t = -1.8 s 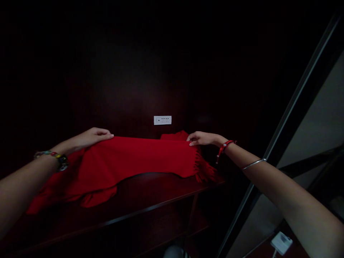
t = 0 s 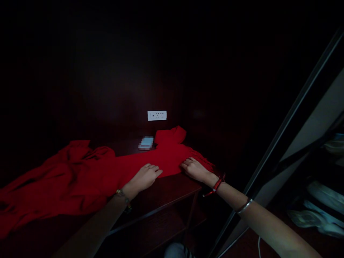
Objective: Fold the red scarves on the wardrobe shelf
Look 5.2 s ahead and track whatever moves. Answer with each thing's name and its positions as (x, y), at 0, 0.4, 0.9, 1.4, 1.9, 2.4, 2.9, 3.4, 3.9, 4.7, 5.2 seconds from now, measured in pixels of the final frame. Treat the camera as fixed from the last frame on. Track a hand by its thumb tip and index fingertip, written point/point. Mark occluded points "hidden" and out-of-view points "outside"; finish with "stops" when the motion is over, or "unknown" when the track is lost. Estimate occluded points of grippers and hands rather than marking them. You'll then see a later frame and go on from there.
long red fringed scarf: (132, 167) (131, 164) (133, 163) (133, 161) (137, 161) (135, 161) (142, 158) (151, 153) (152, 161) (148, 152) (145, 149)
left hand: (155, 176)/(161, 174) (153, 169)/(157, 168) (149, 172)/(153, 175) (147, 171)/(151, 173) (148, 173)/(151, 175) (152, 172)/(152, 174) (151, 164)/(152, 164) (143, 148)/(145, 148) (145, 153)/(145, 157) (130, 146)/(135, 145) (124, 144)/(127, 139)
right hand: (184, 170)/(181, 168) (178, 170)/(175, 168) (186, 164)/(183, 164) (191, 155)/(189, 157) (190, 171)/(184, 164) (189, 163)/(187, 164) (190, 149)/(189, 150) (185, 124)/(183, 125) (191, 134)/(189, 136) (191, 131)/(188, 132) (186, 127)/(184, 126)

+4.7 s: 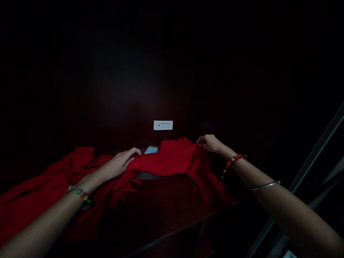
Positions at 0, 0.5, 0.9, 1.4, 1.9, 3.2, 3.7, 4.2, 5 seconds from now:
long red fringed scarf: (153, 165) (150, 161) (149, 174) (161, 186) (160, 186) (157, 188) (146, 192) (142, 189) (143, 188)
left hand: (134, 158)/(140, 157) (128, 155)/(132, 149) unknown
right hand: (200, 144)/(197, 145) (194, 139)/(193, 138) (208, 162)/(203, 163) (196, 168)/(192, 165) (185, 170)/(182, 162) (166, 188)/(164, 180) (166, 193)/(162, 189) (161, 207)/(156, 197) (162, 199)/(159, 195)

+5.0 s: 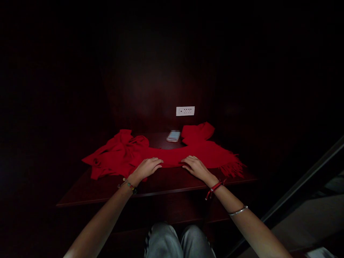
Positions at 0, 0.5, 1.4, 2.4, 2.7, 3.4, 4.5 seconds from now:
left hand: (161, 166)/(163, 164) (161, 163)/(160, 164) (161, 171)/(163, 172) (167, 167)/(172, 159) (167, 170)/(175, 163) (169, 172)/(166, 156) (168, 173)/(164, 156)
right hand: (183, 166)/(181, 164) (175, 164)/(176, 165) (179, 170)/(177, 172) (180, 171)/(177, 173) (181, 172)/(177, 173) (174, 163)/(171, 155) (171, 157)/(171, 150)

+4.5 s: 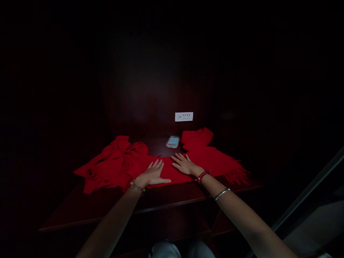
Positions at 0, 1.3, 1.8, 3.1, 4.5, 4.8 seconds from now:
long red fringed scarf: (169, 169) (172, 169) (157, 171) (159, 170) (163, 164) (161, 165)
left hand: (170, 182)/(164, 163) (169, 181)/(166, 164) (130, 176)/(129, 160) (139, 179)/(144, 178) (147, 168)/(148, 168) (149, 169)/(148, 170)
right hand: (172, 164)/(172, 157) (181, 178)/(177, 170) (165, 180)/(161, 169) (169, 179)/(165, 170) (176, 169)/(172, 166) (167, 174)/(165, 170)

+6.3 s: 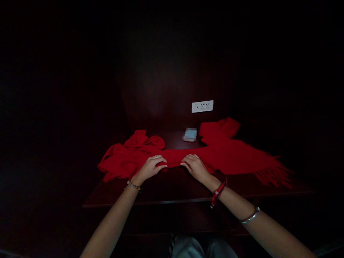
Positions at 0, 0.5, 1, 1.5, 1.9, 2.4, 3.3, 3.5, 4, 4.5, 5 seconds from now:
long red fringed scarf: (175, 158) (177, 161) (179, 162) (179, 162) (180, 161) (184, 161) (181, 160) (182, 160) (180, 159) stops
left hand: (167, 166)/(167, 165) (168, 173)/(167, 175) (168, 169)/(171, 168) (159, 168)/(161, 164) (169, 158)/(173, 157) (179, 162)/(182, 159) (171, 156)/(173, 148) (173, 173)/(178, 165) (170, 176)/(176, 173) (170, 170)/(172, 169) (171, 172)/(173, 168)
right hand: (180, 164)/(182, 166) (183, 175)/(181, 176) (185, 181)/(182, 181) (185, 180)/(183, 181) (186, 180)/(181, 180) (186, 180)/(181, 181) (186, 178)/(182, 179) (186, 176)/(183, 176) (189, 170)/(184, 169) (184, 172)/(182, 168) (185, 169)/(184, 171)

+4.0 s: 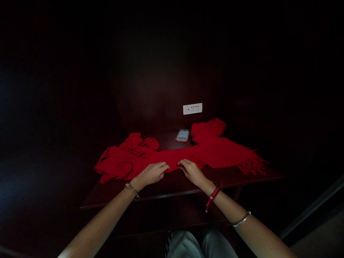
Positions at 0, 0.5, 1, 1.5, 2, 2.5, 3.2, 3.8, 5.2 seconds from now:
left hand: (164, 173)/(169, 170) (164, 168)/(166, 167) (165, 170)/(167, 167) (166, 170)/(166, 169) (166, 171)/(164, 174) (164, 174)/(171, 175) (161, 162)/(167, 161) (164, 157)/(165, 152) (164, 152)/(165, 149)
right hand: (181, 167)/(177, 166) (177, 169)/(175, 166) (178, 167)/(177, 169) (172, 170)/(171, 168) (173, 171)/(173, 173) (178, 177)/(174, 178) (179, 177)/(175, 179) (179, 176)/(175, 178) (177, 175)/(175, 175)

